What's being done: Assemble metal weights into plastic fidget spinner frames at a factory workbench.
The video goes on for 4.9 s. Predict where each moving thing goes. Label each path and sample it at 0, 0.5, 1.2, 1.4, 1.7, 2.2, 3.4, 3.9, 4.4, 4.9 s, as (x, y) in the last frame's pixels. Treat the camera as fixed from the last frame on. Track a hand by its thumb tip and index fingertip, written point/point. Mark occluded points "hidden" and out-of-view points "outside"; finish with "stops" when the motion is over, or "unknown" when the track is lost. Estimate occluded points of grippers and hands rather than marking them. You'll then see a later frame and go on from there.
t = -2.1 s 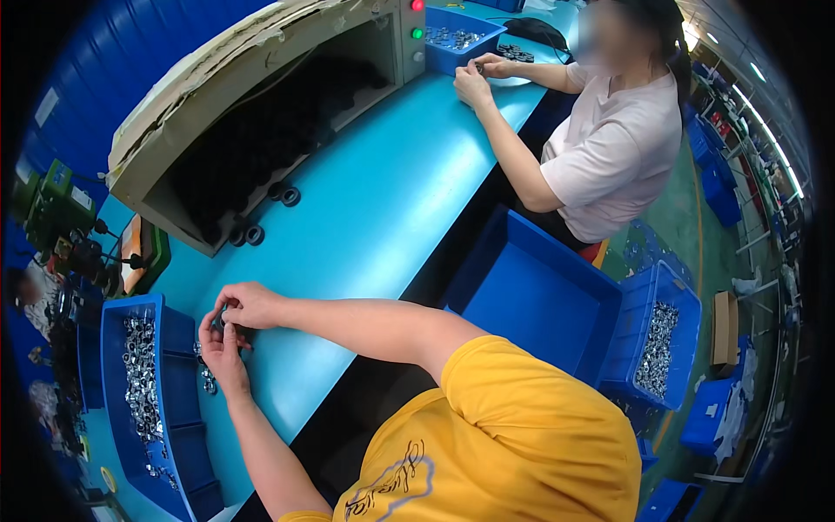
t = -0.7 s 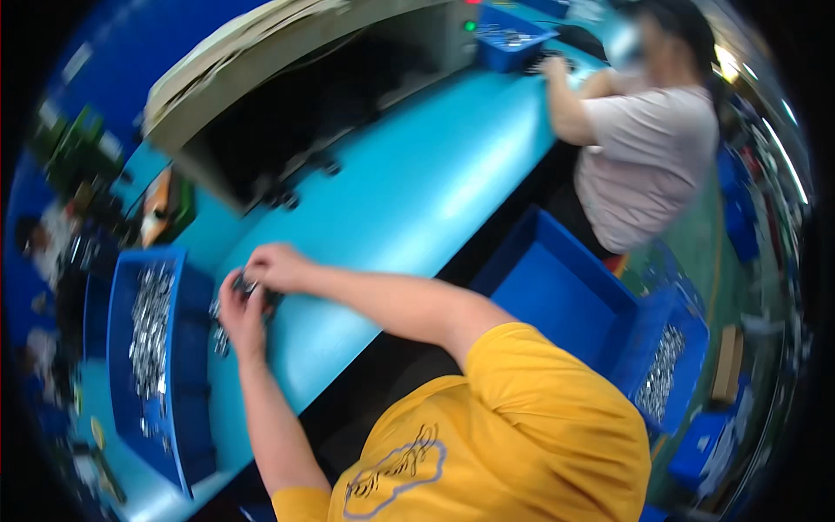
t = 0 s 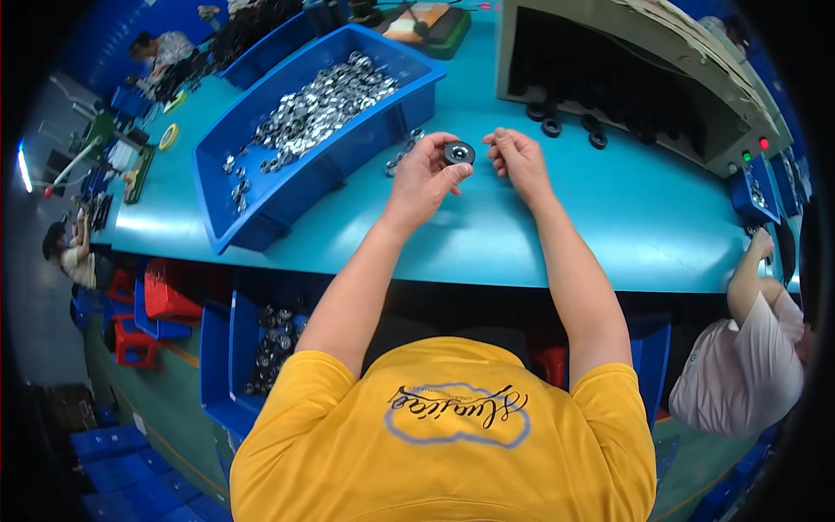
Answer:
black ring with metal center: (458, 154) (306, 315) hidden hidden hidden hidden hidden hidden hidden hidden
black plastic ring: (598, 140) (598, 140) (599, 144) (557, 130) (463, 131) (455, 143) (429, 141) (439, 145) (446, 148) (438, 148)
left hand: (467, 172)/(459, 145) (318, 324)/(306, 306) (447, 237)/(452, 228) (476, 188)/(480, 178) (458, 149)/(458, 138) (448, 150)/(451, 153) (411, 128)/(431, 136) (424, 133)/(440, 133) (449, 151)/(452, 137) (441, 146)/(445, 141)
right hand: (498, 131)/(486, 145) (494, 143)/(489, 153) (600, 154)/(605, 149) (553, 142)/(558, 141) (465, 136)/(465, 147) (454, 150)/(459, 156) (463, 142)/(453, 139) (454, 154)/(456, 144) (453, 164)/(455, 157) (450, 160)/(453, 143)

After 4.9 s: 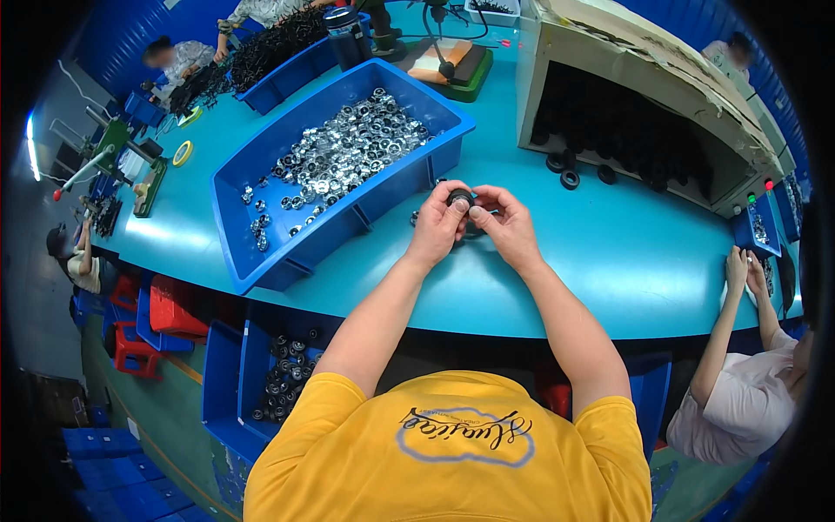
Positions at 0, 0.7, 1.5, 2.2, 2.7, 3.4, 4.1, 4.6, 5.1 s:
black plastic ring: (461, 200) (476, 207) (491, 207) (484, 209) (478, 204) (473, 203) (476, 204) (473, 207) (464, 198)
round silver metal weight: (462, 202) hidden hidden hidden (479, 205) (475, 203) hidden hidden (464, 198)
left hand: (465, 199)/(468, 192) (476, 212)/(484, 196) (488, 226)/(494, 196) (487, 223)/(488, 187) (482, 220)/(483, 187) (486, 220)/(481, 186) (483, 216)/(476, 195) (477, 213)/(477, 197) (477, 214)/(467, 175)
right hand: (472, 212)/(475, 194) (478, 209)/(478, 201) (486, 209)/(492, 205) (486, 210)/(487, 202) (482, 209)/(481, 199) (490, 196)/(480, 195) (488, 206)/(483, 194) (485, 209)/(485, 194) (480, 203)/(475, 197)

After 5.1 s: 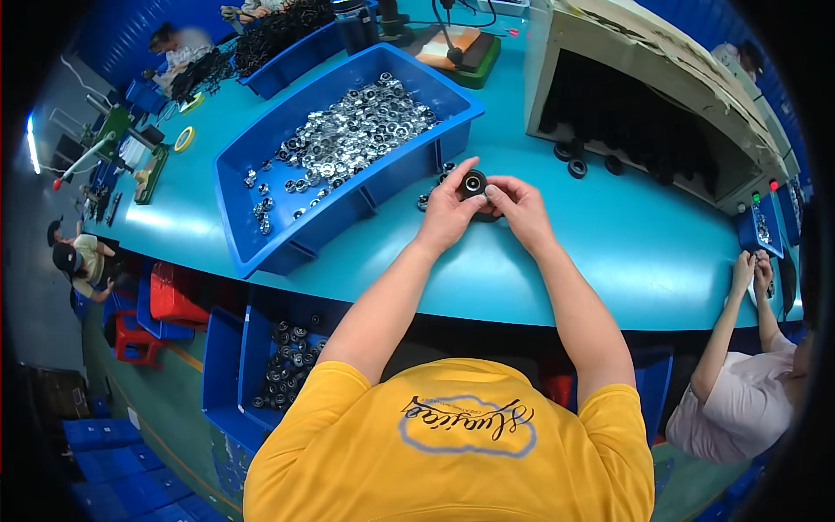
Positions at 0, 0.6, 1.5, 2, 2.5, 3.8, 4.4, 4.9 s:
black plastic ring: (472, 184) (356, 282) hidden hidden hidden hidden hidden hidden
round silver metal weight: (472, 184) (356, 281) hidden hidden hidden hidden hidden hidden
left hand: (485, 200)/(475, 161) (368, 289)/(361, 273) (270, 207)/(268, 195) (261, 177)/(262, 171) (299, 154)/(306, 135) (390, 108)/(403, 93) (404, 140)/(412, 127) (395, 136)/(390, 123)
right hand: (488, 189)/(483, 183) (497, 181)/(493, 181) (489, 200)/(488, 197) (484, 201)/(482, 198) (484, 200)/(483, 197) (480, 204)/(479, 201) (481, 201)/(480, 198) (542, 187)/(539, 183)

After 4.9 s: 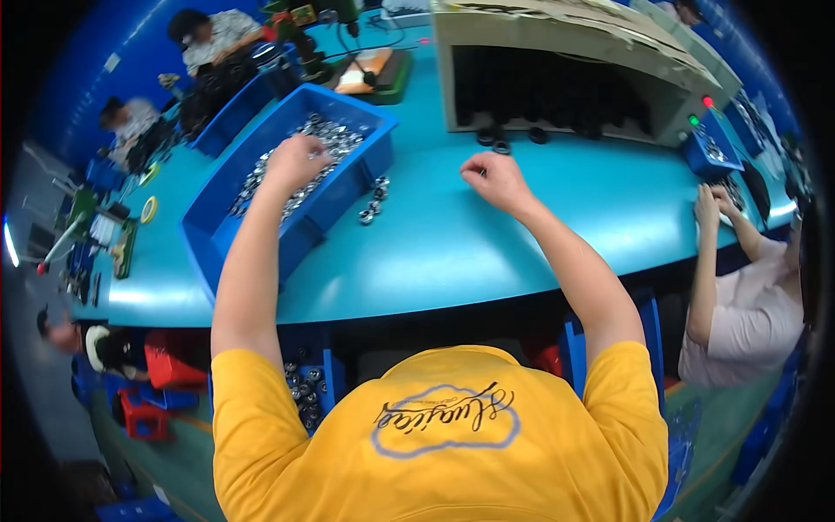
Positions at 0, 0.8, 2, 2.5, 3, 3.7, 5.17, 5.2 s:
black plastic ring: (501, 149) (432, 169) (421, 199) (411, 191) (414, 191) (413, 193) (382, 198) (385, 198)
round silver metal weight: (382, 183) (382, 183) hidden hidden hidden hidden (412, 175) (418, 174)
left hand: (328, 164)/(322, 153) (429, 186)/(425, 175) (417, 190)/(418, 181) (415, 194)/(414, 195) (413, 190)/(420, 195) (414, 192)/(417, 196) (361, 192)/(379, 182) (366, 191)/(383, 182)
right hand: (468, 174)/(466, 171) (433, 176)/(432, 183) (427, 197)/(429, 202) (427, 203)/(426, 190) (420, 208)/(425, 203) (417, 211)/(422, 205) (409, 184)/(407, 174) (412, 185)/(411, 175)

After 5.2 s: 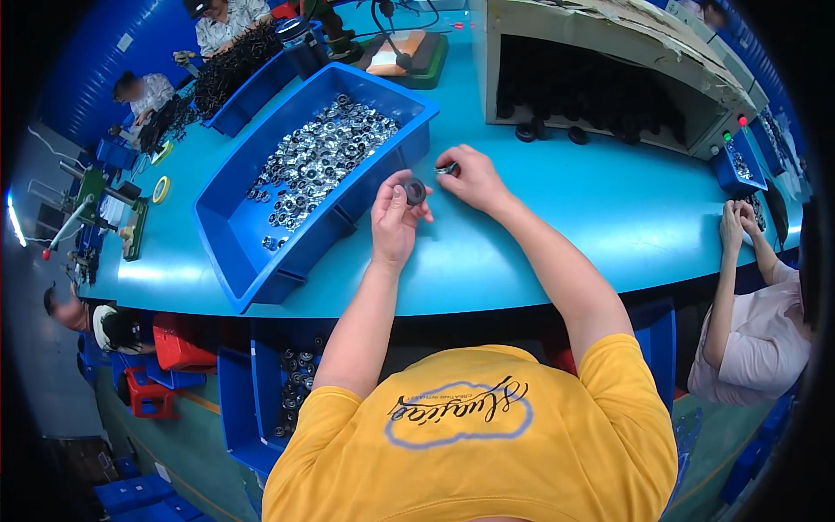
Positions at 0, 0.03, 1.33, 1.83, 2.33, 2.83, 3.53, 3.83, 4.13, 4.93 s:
black plastic ring: (414, 192) (417, 192) (447, 187) (444, 190) (450, 188) (444, 190) (446, 189) (454, 193) (454, 190) (460, 186)
round silver metal weight: (446, 168) (454, 168) (448, 190) hidden hidden hidden (448, 190) (451, 190) (454, 190) (460, 185)
left hand: (395, 186)/(413, 175) (401, 185)/(417, 176) (450, 187)/(453, 177) (448, 190)/(452, 182) (451, 189)/(458, 183) (443, 185)/(451, 184) (455, 196)/(454, 174) (467, 206)/(458, 174) (466, 203)/(457, 172) (468, 202)/(462, 169)
right hand: (443, 178)/(441, 167) (447, 180)/(446, 169) (459, 204)/(462, 194) (455, 194)/(450, 188) (458, 192)/(458, 194) (453, 198)/(455, 197) (458, 191)/(459, 191) (456, 197)/(461, 191) (460, 188)/(456, 184) (459, 190)/(460, 186)

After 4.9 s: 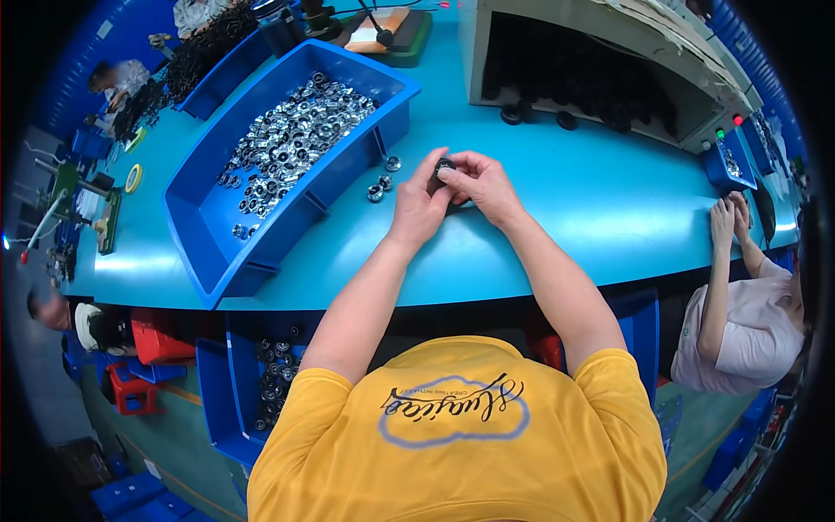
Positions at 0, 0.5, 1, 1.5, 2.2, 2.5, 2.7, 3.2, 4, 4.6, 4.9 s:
black plastic ring: (445, 170) (447, 174) (436, 173) (445, 172) (438, 170) (437, 171) (443, 172) (426, 166) (412, 205) (412, 210) (327, 289)
round silver metal weight: (445, 168) (448, 174) (447, 173) (446, 171) (445, 171) (445, 171) (444, 171) (433, 183) (412, 205) (409, 208) (329, 290)
left hand: (453, 187)/(448, 152) (459, 191)/(454, 159) (432, 169)/(443, 166) (453, 186)/(448, 155) (448, 186)/(444, 157) (448, 186)/(441, 157) (457, 187)/(450, 159) (415, 159)/(435, 166) (430, 206)/(418, 181) (424, 217)/(416, 205) (319, 291)/(337, 277)
right hand: (444, 174)/(444, 170) (455, 168)/(450, 172) (440, 176)/(443, 176) (458, 170)/(448, 163) (438, 174)/(443, 167) (448, 170)/(441, 164) (460, 168)/(449, 164) (454, 164)/(447, 155) (428, 202)/(421, 194) (447, 183)/(434, 189) (458, 172)/(445, 175)

